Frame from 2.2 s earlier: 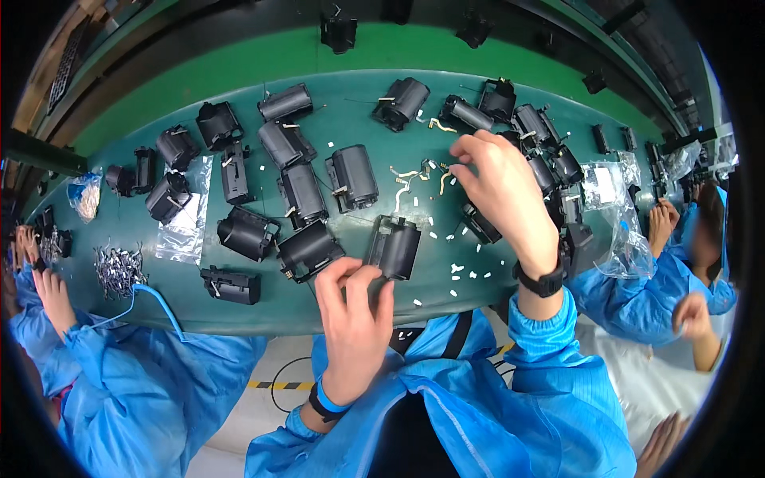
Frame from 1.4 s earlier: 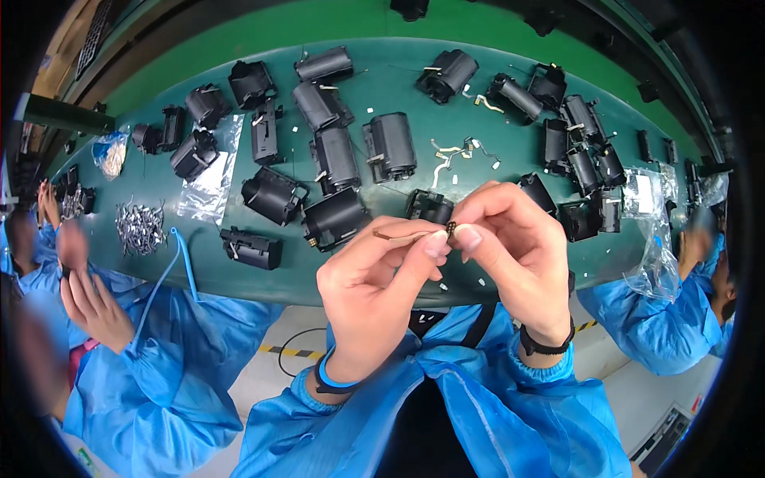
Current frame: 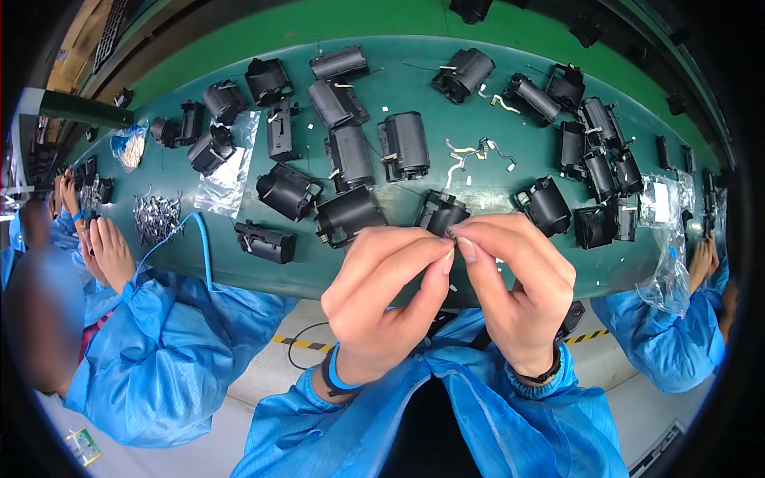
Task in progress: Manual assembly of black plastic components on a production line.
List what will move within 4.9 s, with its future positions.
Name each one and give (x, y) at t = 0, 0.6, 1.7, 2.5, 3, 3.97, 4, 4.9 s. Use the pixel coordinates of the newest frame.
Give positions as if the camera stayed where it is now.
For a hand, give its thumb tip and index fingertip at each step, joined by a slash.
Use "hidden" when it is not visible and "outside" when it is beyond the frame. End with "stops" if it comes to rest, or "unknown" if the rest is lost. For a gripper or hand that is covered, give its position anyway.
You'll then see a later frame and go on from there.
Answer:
black plastic housing: (442, 213) (442, 213) (442, 213) (460, 266) (438, 235) (399, 251) (391, 250) (418, 244)
thin flex ribbon cable: (453, 239) (457, 268) (453, 312) (524, 215) (514, 212) (435, 242) (429, 253) (494, 207)
left hand: (440, 255)/(440, 241) (431, 254)/(436, 246) (425, 292)/(440, 292) (453, 234)/(441, 223) (424, 213)/(413, 184) (420, 294)/(403, 215) (407, 288)/(391, 231) (451, 313)/(428, 206)
right hand: (463, 248)/(463, 227) (513, 253)/(516, 234) (450, 291)/(445, 271) (526, 224)/(529, 222) (510, 231)/(522, 220) (464, 265)/(458, 247) (452, 276)/(444, 259) (495, 240)/(495, 224)

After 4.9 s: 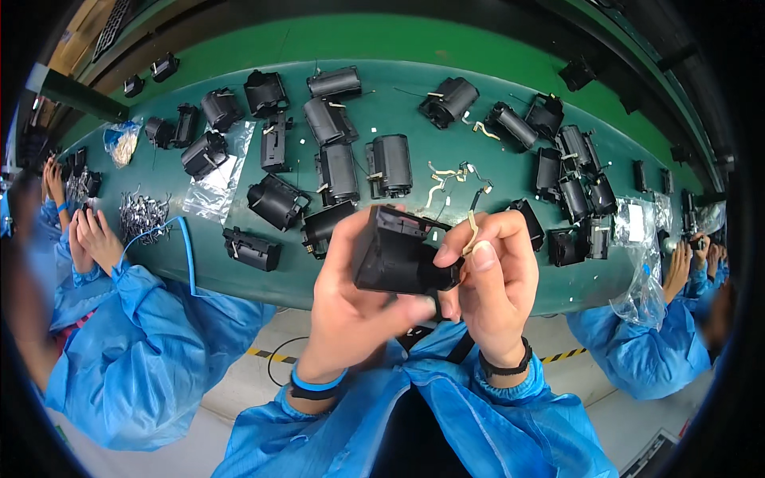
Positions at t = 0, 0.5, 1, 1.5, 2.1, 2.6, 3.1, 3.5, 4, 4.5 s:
black plastic housing: (404, 253) (360, 230) (392, 245) (406, 254) (393, 237) (372, 235) (353, 241) (349, 235) (311, 220) (375, 216)
thin flex ribbon cable: (473, 223) (452, 293) (440, 305) (427, 296) (433, 267) (419, 282) (418, 274) (413, 271) (416, 261) (419, 250)
left hand: (432, 317)/(414, 220) (374, 232)/(368, 213) (383, 263)/(377, 215) (396, 271)/(396, 224) (386, 254)/(382, 216) (382, 242)/(373, 220) (377, 240)/(362, 218) (374, 233)/(359, 215) (331, 217)/(330, 210) (398, 214)/(385, 195)
right hand: (474, 252)/(473, 238) (482, 304)/(492, 294) (473, 310)/(479, 304) (459, 299)/(467, 287) (439, 278)/(449, 266) (425, 291)/(442, 281) (426, 278)/(446, 282) (417, 284)/(431, 271) (393, 274)/(404, 264) (432, 263)/(433, 243)

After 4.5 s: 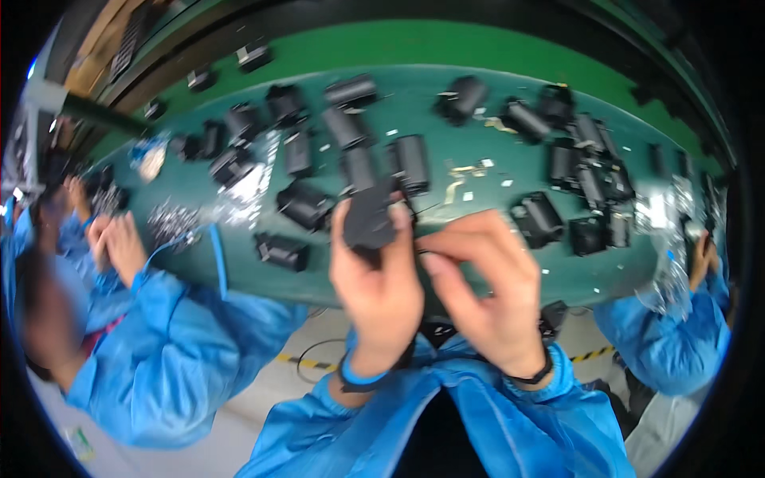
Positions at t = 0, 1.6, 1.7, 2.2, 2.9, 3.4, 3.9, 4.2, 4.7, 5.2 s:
black plastic housing: (377, 219) (352, 239) (358, 241) (396, 264) (428, 280) (421, 289) (424, 288) (423, 295) (422, 301) (420, 291)
thin flex ribbon cable: (421, 247) hidden hidden (435, 245) hidden hidden hidden (428, 279) stops
left hand: (399, 215)/(385, 198) (350, 240)/(353, 197) (349, 237)/(348, 192) (420, 308)/(379, 236) (412, 280)/(416, 268) (413, 281)/(408, 262) (406, 284)/(409, 272) (412, 292)/(407, 261) (407, 296)/(406, 279) (413, 290)/(408, 273)
right hand: (436, 260)/(433, 239) (403, 283)/(408, 244) (400, 288)/(407, 249) (427, 261)/(444, 241) (438, 280)/(453, 248) (429, 286)/(437, 268) (442, 289)/(439, 267) (440, 294)/(440, 272) (437, 293)/(443, 275) (438, 299)/(436, 272)

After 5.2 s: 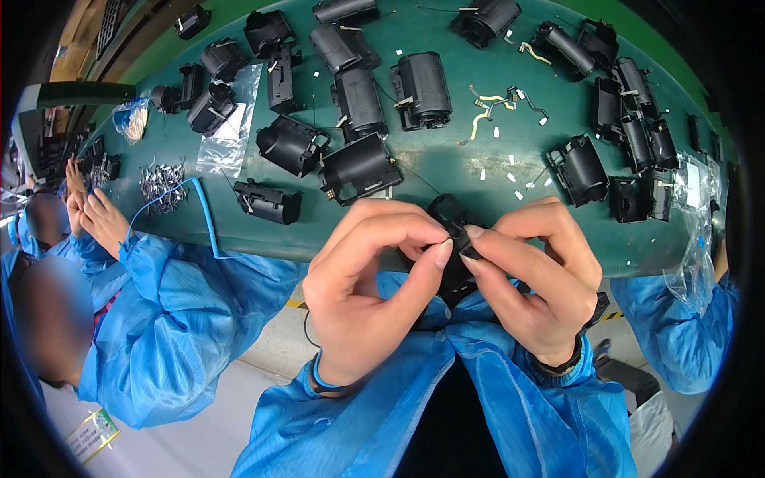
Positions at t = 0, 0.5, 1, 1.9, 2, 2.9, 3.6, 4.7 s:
black plastic housing: (453, 251) (452, 274) (462, 264) (456, 258) (456, 258) (459, 276) (465, 274) (468, 285)
thin flex ribbon cable: (462, 242) (463, 243) (464, 244) (461, 246) (463, 245) (452, 265) (461, 259) (471, 260)
left hand: (444, 249)/(439, 228) (446, 253)/(445, 233) (443, 256)/(435, 219) (440, 256)/(442, 224) (441, 258)/(443, 224) (439, 275)/(436, 250) (452, 266)/(438, 249) (441, 262)/(449, 249)
right hand: (473, 262)/(476, 230) (472, 269)/(482, 245) (468, 267)/(492, 244) (470, 273)/(485, 250) (461, 280)/(486, 251) (466, 286)/(473, 259) (466, 272)/(489, 246) (471, 283)/(491, 256)

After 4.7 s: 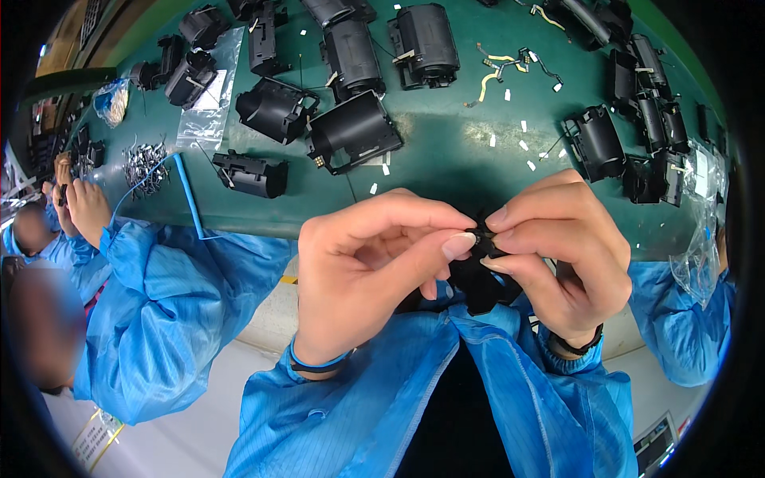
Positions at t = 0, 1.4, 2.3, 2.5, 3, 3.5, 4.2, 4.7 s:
black plastic housing: (480, 265) (419, 175) (440, 158) (429, 148) (434, 145) (445, 157) (468, 188) (467, 181)
thin flex ribbon cable: (484, 237) (481, 214) (492, 177) (500, 167) (497, 158) (483, 186) (476, 197) (482, 202)
left hand: (449, 238)/(457, 222) (431, 252)/(439, 226) (446, 227)/(452, 211) (442, 228)/(454, 204) (438, 214)/(452, 200) (442, 211)/(441, 202) (450, 232)/(444, 219) (449, 233)/(441, 216)
right hand: (484, 264)/(508, 232) (502, 240)/(514, 207) (509, 213)/(535, 194) (492, 208)/(515, 185) (489, 198)/(499, 180) (506, 191)/(513, 166) (499, 249)/(502, 210) (496, 239)/(537, 154)

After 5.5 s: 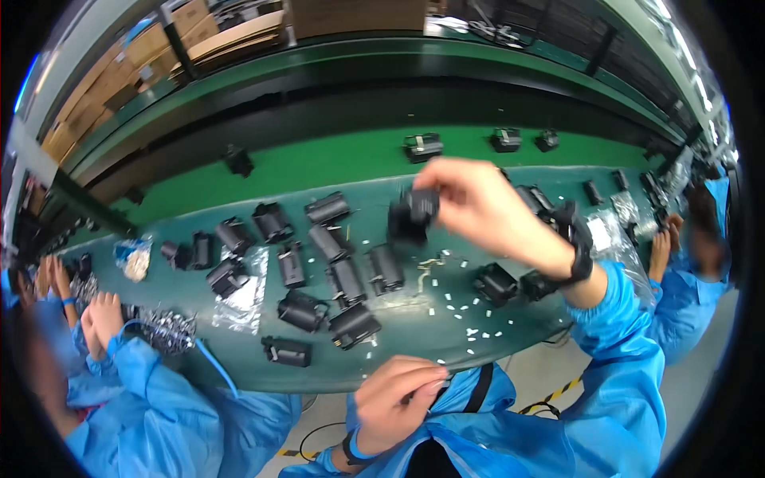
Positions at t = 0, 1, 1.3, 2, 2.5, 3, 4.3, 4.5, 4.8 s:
black plastic housing: (414, 215) (384, 128) stops
black plastic housing: (423, 147) (450, 153) (449, 139) (421, 302) stops
thin flex ribbon cable: hidden hidden hidden (453, 259) (448, 272) (480, 287) (447, 310) (452, 294) (461, 300)
left hand: (438, 374)/(439, 368) (436, 359)/(438, 349) (420, 369)/(421, 362) (467, 362)/(472, 353) (438, 331)/(431, 304) (464, 313)/(463, 298) (435, 343)/(441, 324) (431, 330)/(433, 314) (434, 324)/(431, 311)
right hand: (432, 206)/(420, 193) (443, 149)/(450, 106) (450, 142)/(453, 93) (461, 265)/(465, 247) (466, 282)/(470, 275) (488, 299)/(487, 299) (452, 330)/(452, 318) (450, 324)/(452, 314) (451, 320)/(455, 309)

